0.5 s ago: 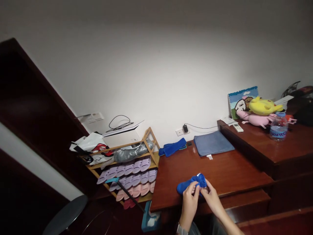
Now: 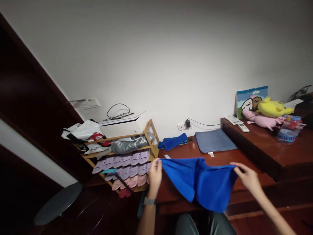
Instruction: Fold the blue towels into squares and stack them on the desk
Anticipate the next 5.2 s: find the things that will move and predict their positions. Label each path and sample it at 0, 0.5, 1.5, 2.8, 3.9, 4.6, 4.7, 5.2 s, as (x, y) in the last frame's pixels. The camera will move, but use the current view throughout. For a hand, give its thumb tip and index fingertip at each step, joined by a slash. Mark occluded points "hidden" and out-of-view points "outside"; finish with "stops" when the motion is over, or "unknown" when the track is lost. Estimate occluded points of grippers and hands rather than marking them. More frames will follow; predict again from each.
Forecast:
bright blue towel with white tag: (200, 181) (207, 177) (196, 168) (200, 177) (201, 177) (201, 180) (201, 179) (201, 177)
left hand: (159, 160)/(160, 160) (137, 166)/(137, 164) (154, 187)/(157, 186) (162, 174)/(164, 170) (166, 170)/(164, 164) stops
right hand: (234, 168)/(231, 166) (284, 164)/(280, 157) (244, 173)/(242, 173) (209, 162)/(207, 158) (194, 162)/(194, 156) (225, 159)/(227, 154) (225, 160)/(228, 154) (217, 158)/(219, 153)

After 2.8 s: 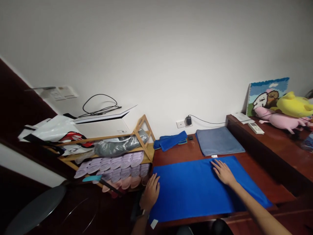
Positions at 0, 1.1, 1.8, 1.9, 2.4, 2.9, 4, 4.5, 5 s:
left hand: (158, 183)/(160, 177) (162, 176)/(160, 168) stops
right hand: (214, 169)/(211, 163) (196, 167)/(196, 160) (232, 165)/(234, 158) (232, 165)/(235, 157) (223, 164)/(225, 157) (186, 171)/(187, 163) (182, 171)/(182, 163) (223, 166)/(225, 159) (234, 164)/(237, 158)

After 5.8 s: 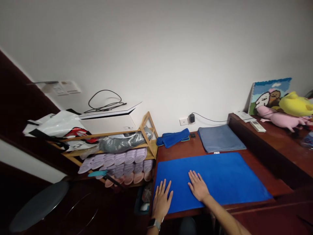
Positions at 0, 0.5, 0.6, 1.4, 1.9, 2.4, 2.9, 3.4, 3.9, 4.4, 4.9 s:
left hand: (171, 191)/(170, 180) (169, 190)/(170, 179) (169, 190)/(170, 180) (168, 169)/(166, 162) (168, 169)/(166, 161) (169, 169)/(167, 161) (169, 170)/(167, 162) (169, 169)/(167, 162) (168, 168)/(166, 161) (170, 166)/(169, 159) (263, 200)/(261, 192)
right hand: (189, 182)/(188, 172) (249, 179)/(250, 171) (249, 179)/(249, 171) (190, 165)/(190, 158) (238, 160)/(238, 154) (233, 159)/(234, 153) (194, 168)/(193, 160) (236, 160)/(236, 154) (239, 154)/(236, 152) stops

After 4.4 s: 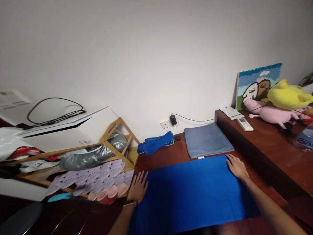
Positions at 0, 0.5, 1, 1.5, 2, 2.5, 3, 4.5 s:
bright blue towel with white tag: (191, 194) (186, 191) (186, 185) (181, 199) (156, 219) (154, 211) (148, 215) outside
left hand: (147, 182)/(148, 172) (253, 221)/(251, 208) (246, 213)/(250, 208) (232, 217)/(224, 211) outside outside outside outside
right hand: (227, 160)/(225, 155) (228, 159)/(224, 156) (229, 160)/(222, 157) (218, 156)/(215, 153) (147, 168)/(146, 167) (137, 184)/(135, 182) (129, 186)/(132, 184) outside/(206, 227)

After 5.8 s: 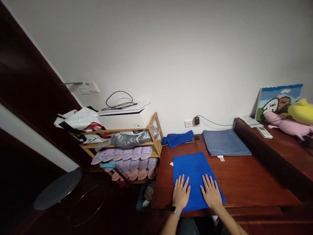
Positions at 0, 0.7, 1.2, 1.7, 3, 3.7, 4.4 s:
bright blue towel with white tag: (194, 180) (192, 184) (198, 185) (198, 185) (197, 183) stops
left hand: (188, 187)/(189, 176) (181, 184)/(180, 174) (187, 190)/(186, 179) (186, 185)/(185, 174) (179, 164)/(178, 157) (191, 166)/(188, 159) (178, 168)/(176, 160)
right hand: (201, 187)/(202, 176) (203, 183)/(207, 173) (210, 173)/(210, 165) (208, 167)/(209, 160) (208, 165)/(210, 158) (208, 165)/(210, 158) (210, 172)/(211, 165)

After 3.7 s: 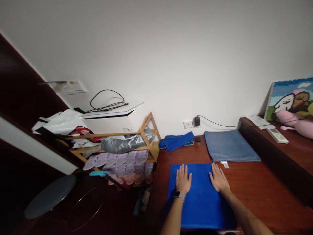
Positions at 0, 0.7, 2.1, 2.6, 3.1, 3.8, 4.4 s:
left hand: (190, 174)/(187, 165) (176, 176)/(174, 166) (188, 191)/(187, 179) (184, 195)/(181, 183) (175, 197)/(173, 184) (177, 207)/(174, 193) (172, 212)/(169, 199)
right hand: (210, 173)/(212, 164) (212, 182)/(213, 172) (215, 192)/(216, 181) (215, 193)/(216, 181) (216, 198)/(216, 185) (217, 203)/(218, 189) (210, 172)/(211, 164)

